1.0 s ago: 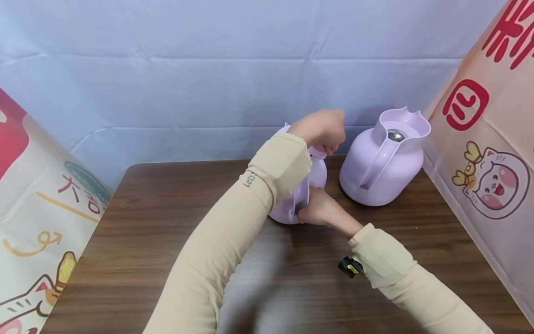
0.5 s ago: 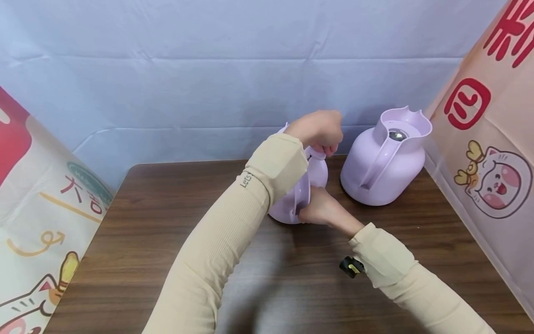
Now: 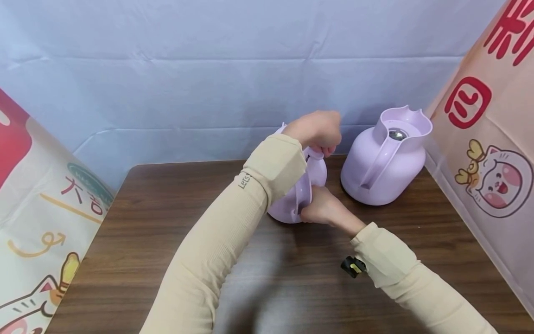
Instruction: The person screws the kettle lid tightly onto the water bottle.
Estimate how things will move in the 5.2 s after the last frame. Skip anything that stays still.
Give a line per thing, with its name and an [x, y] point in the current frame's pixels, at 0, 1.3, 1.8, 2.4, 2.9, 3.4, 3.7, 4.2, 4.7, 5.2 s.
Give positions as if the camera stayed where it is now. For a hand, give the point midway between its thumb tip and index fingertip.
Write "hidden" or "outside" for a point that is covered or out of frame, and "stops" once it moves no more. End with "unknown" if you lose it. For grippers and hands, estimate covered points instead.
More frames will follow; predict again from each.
round lilac kettle lid: [313, 152] [310, 151] [309, 150] [307, 150] [306, 149] [305, 150] [304, 149] [301, 150] stops
left hand: [338, 145] [332, 150] [333, 152] [331, 153] stops

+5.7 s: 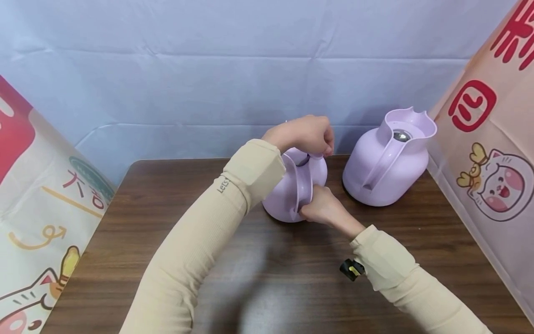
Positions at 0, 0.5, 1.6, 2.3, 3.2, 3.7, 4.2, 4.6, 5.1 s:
round lilac kettle lid: [300, 150] [298, 151] [297, 139] stops
left hand: [332, 153] [329, 149] [277, 179] [281, 210] [310, 220] [310, 216] [312, 217] [309, 216] [301, 215]
right hand: [313, 210] [313, 211] [308, 215] [309, 216] [320, 211] [325, 203] [324, 201] [322, 201] [320, 202]

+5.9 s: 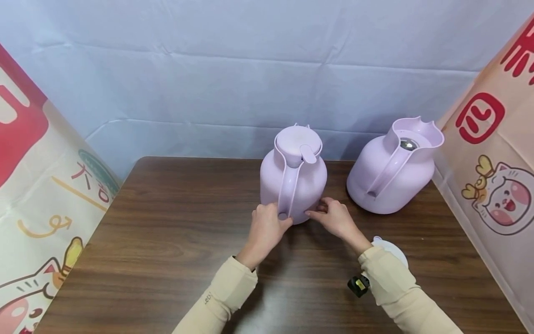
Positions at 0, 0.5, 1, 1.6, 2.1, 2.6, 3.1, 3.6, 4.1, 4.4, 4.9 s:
lilac thermos kettle: [294, 182] [289, 182] [276, 181] [243, 178] [222, 173] [215, 170] [208, 165] [199, 158] [197, 154] stops
round lilac kettle lid: [298, 141] [292, 141] [278, 141] [241, 138] [216, 133] [207, 131] [198, 125] [188, 118] [185, 114] stops
left hand: [292, 219] [283, 219] [270, 219] [239, 215] [220, 211] [212, 207] [206, 198] [198, 188] [194, 181] [193, 178] [192, 177]
right hand: [319, 206] [317, 207] [315, 215] [316, 234] [314, 245] [313, 252] stops

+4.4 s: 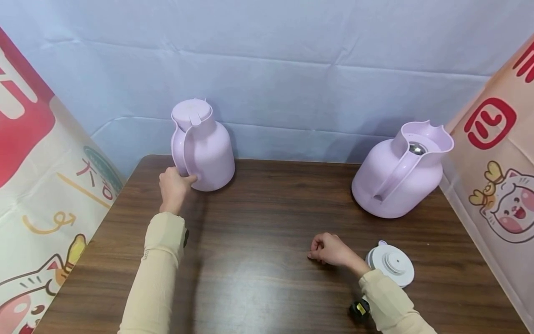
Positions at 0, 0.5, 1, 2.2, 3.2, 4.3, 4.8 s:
left hand: [198, 177] [197, 176] [197, 176] [236, 230] [242, 263] stops
right hand: [317, 254] [317, 255] [317, 254] [322, 254] [346, 237] [390, 215] [389, 204]

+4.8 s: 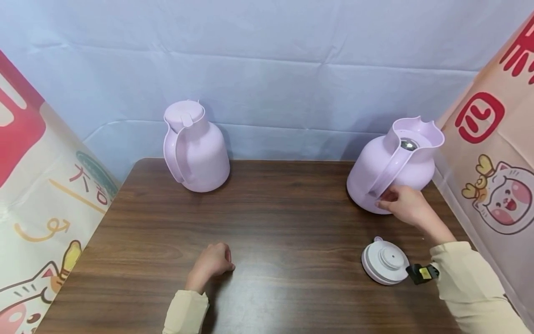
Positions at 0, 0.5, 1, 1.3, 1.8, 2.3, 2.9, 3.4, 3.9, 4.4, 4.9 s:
lilac thermos kettle: [393, 170] [393, 170] [393, 170] [393, 170] [392, 170] [386, 170] [372, 172] [356, 174] [337, 174] [322, 174] [308, 173]
right hand: [383, 201] [382, 198] [382, 194] [383, 194] [382, 194] [378, 196] [370, 202] [359, 207] [346, 208] [331, 205] [317, 205]

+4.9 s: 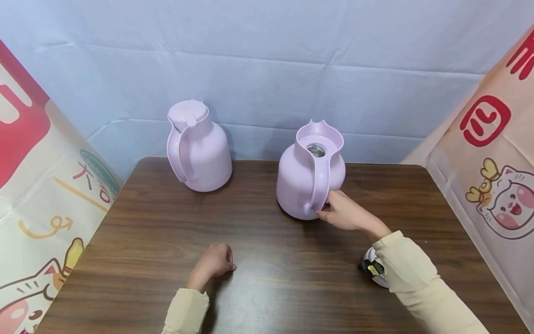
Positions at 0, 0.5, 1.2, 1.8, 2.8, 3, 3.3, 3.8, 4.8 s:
left hand: [239, 266] [239, 266] [239, 266] [243, 260] [271, 235] [279, 228] [289, 222] [303, 210] [313, 207]
right hand: [320, 207] [314, 206] [313, 206] [313, 208] [352, 217] [360, 221] [368, 230] stops

